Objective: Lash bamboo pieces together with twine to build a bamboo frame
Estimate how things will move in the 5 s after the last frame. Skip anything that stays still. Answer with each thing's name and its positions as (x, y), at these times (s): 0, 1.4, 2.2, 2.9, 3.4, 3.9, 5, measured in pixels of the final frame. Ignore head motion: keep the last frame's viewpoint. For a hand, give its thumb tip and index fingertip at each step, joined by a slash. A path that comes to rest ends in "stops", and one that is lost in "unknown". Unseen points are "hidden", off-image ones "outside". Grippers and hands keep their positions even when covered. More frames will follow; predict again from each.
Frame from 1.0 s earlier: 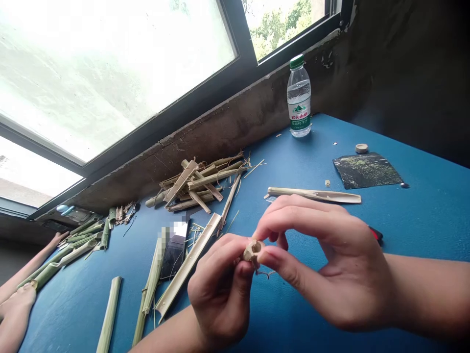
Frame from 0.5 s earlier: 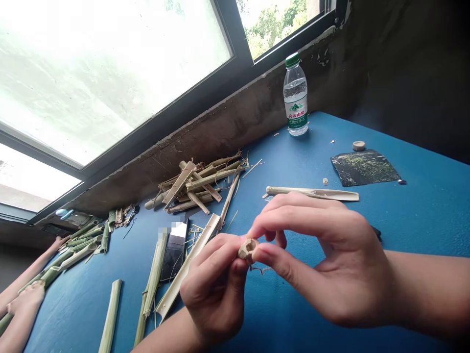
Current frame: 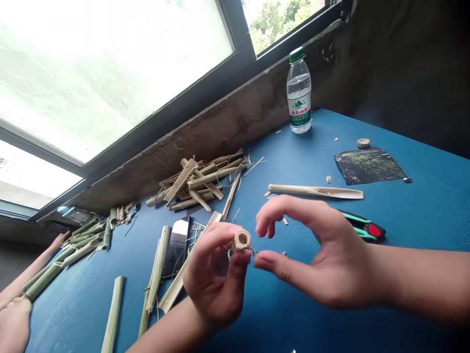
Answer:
thin bamboo tube with tapered end: (242, 242) (241, 260) (239, 267) (230, 280) (235, 279) hidden (242, 281)
short length of twine: (253, 252) (260, 270) (249, 259) (263, 280) (266, 274) (269, 269) hidden
left hand: (245, 253)/(242, 234) (257, 284)/(262, 264) (252, 286)/(257, 276) (240, 313)/(247, 285) (239, 322)/(243, 284) unknown
right hand: (257, 259)/(259, 237) (256, 253)/(258, 257) (255, 261)/(258, 267) (257, 286)/(249, 276) (258, 278)/(246, 277) (260, 282)/(245, 269) (256, 278)/(243, 288)

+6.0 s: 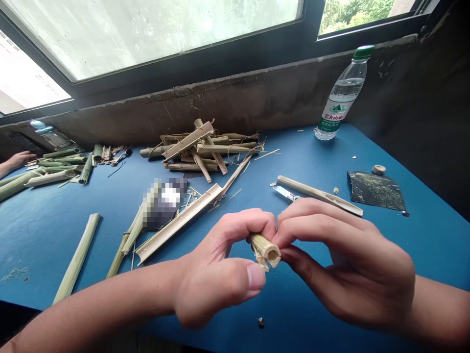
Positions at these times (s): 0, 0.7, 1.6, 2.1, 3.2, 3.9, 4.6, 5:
thin bamboo tube with tapered end: (264, 249) (264, 243) (256, 243) (244, 239) (232, 267) stops
wide split bamboo half: (180, 223) (180, 223) (180, 223) (180, 223) (180, 223) (180, 223) (180, 223) (189, 217)
short length of twine: hidden (282, 252) (269, 204) (257, 191) (254, 194) (259, 200) (264, 199) (261, 204)
left hand: (261, 280)/(269, 265) (275, 257)/(266, 254) (255, 205)/(265, 208) (239, 187)/(239, 194) (237, 182)/(238, 191) (259, 193)/(256, 201) (255, 191)/(252, 190) (214, 214)/(198, 210)
right hand: (281, 248)/(271, 251) (271, 264)/(272, 237) (275, 216)/(284, 206) (265, 193)/(264, 189) (271, 186)/(271, 188) (260, 200)/(258, 194) (264, 195)/(265, 201) (260, 203)/(262, 207)

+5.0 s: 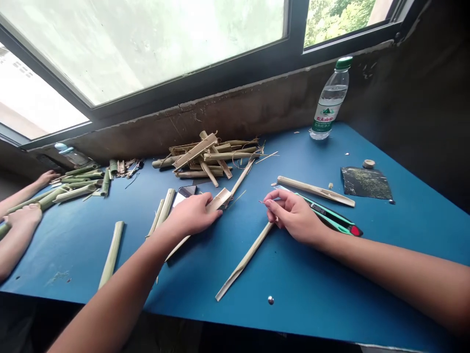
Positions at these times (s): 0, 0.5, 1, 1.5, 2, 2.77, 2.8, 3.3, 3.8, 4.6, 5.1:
wide split bamboo half: (202, 218) (216, 241) (201, 227) (197, 224) (192, 225) (198, 219) (198, 216) (197, 219) (194, 215) (193, 211) (192, 211)
short length of twine: (264, 202) (247, 195) (243, 212) (240, 219) (243, 211) (247, 207) (247, 208) (248, 211) (242, 220) (245, 229) hidden
narrow bamboo stick with twine at its tip: (241, 178) (243, 175) (239, 189) (240, 189) (240, 186) (241, 180) (241, 178) (243, 186) stops
left hand: (224, 213)/(210, 210) (242, 208)/(240, 209) (221, 229)/(223, 226) (236, 224)/(232, 219) (235, 219)/(227, 214) (231, 211)/(225, 200) (230, 209)/(223, 198) (237, 221)/(240, 210) (237, 227)/(238, 219) (236, 228)/(239, 224) (240, 231)/(239, 226)
right hand: (262, 200)/(265, 205) (242, 196)/(249, 197) (246, 210)/(246, 211) (246, 218)/(239, 218) (249, 209)/(242, 203) (254, 200)/(254, 198) (254, 200)/(254, 199) (249, 208)/(247, 207) (249, 217)/(240, 217) (248, 223)/(246, 225) (250, 223)/(248, 227)

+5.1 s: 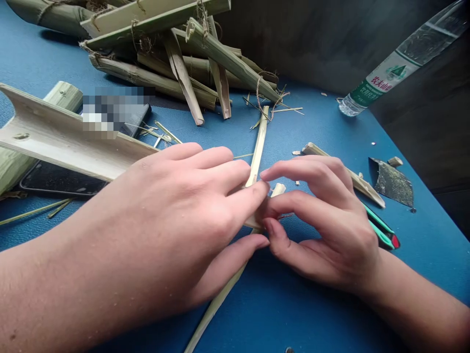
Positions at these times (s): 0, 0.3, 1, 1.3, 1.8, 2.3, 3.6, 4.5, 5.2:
wide split bamboo half: (128, 160) (129, 159) (193, 191) (196, 190) (196, 189) (197, 192) (195, 192) (197, 195) (196, 196)
left hand: (258, 231)/(249, 215) (253, 229)/(247, 217) (251, 201)/(251, 204) (248, 199)/(244, 211) (243, 200)/(252, 210) (245, 203)/(255, 207) (244, 202)/(246, 208) (245, 204)/(247, 213) (249, 202)/(241, 212)
right hand: (273, 213)/(271, 222) (272, 214)/(270, 223) (274, 198)/(267, 203) (269, 206)/(265, 206) (269, 203)/(270, 207) (268, 201)/(266, 207) (266, 203)/(264, 207) (265, 203)/(265, 209) (266, 205)/(266, 212)

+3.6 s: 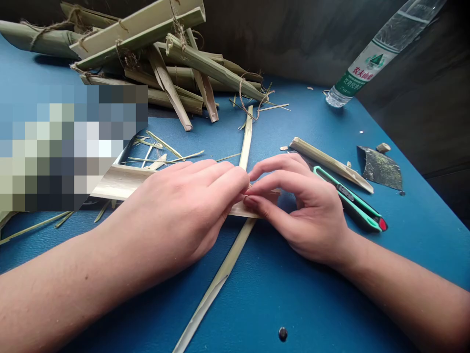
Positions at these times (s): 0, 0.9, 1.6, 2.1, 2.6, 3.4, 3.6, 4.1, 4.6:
wide split bamboo half: (184, 191) (185, 194) (184, 195) (184, 194) (182, 194) (188, 195) (196, 198) (202, 201) (204, 200)
left hand: (230, 196)/(234, 202) (231, 198)/(235, 207) (234, 196)/(229, 206) (229, 198)/(237, 206) (236, 200)/(229, 210) (235, 196)/(234, 204) (233, 198)/(234, 207) (238, 201)/(233, 212) (243, 200)/(232, 217)
right hand: (251, 196)/(248, 199) (250, 196)/(249, 201) (251, 198)/(249, 203) (251, 197)/(249, 204) (251, 200)/(252, 209) (249, 204)/(249, 203) (251, 197)/(249, 205) (247, 204)/(251, 207) (246, 205)/(250, 208)

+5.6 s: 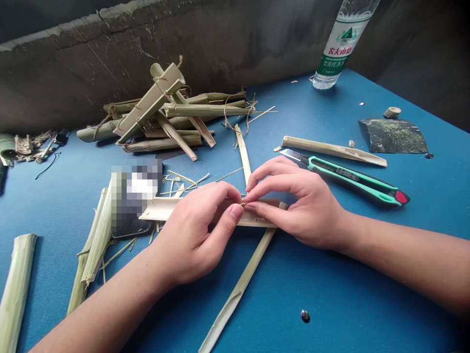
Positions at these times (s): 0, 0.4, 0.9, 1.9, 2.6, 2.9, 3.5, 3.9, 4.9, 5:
wide split bamboo half: (211, 212) (212, 213) (210, 212) (207, 211) (209, 209) (209, 209) (209, 209) (206, 208) (194, 211) (194, 212)
short length of twine: (243, 203) (243, 200) (243, 200) (241, 196) (244, 196) (246, 198) (246, 201) (254, 202) (271, 204) (272, 203)
left hand: (240, 207)/(243, 212) (240, 208)/(241, 209) (237, 203)/(245, 204) (231, 196)/(236, 204) (236, 200)/(241, 202) (238, 203)/(243, 204) (242, 205)/(247, 208) (241, 221)/(240, 206) (240, 225)/(240, 206) (248, 229)/(241, 205)
right hand: (246, 205)/(247, 209) (246, 206)/(248, 209) (248, 199)/(248, 202) (247, 197)/(245, 197) (247, 197)/(247, 197) (248, 199)/(247, 198) (251, 200)/(251, 205) (257, 200)/(257, 204) (258, 212)/(257, 217) (258, 212)/(257, 216)

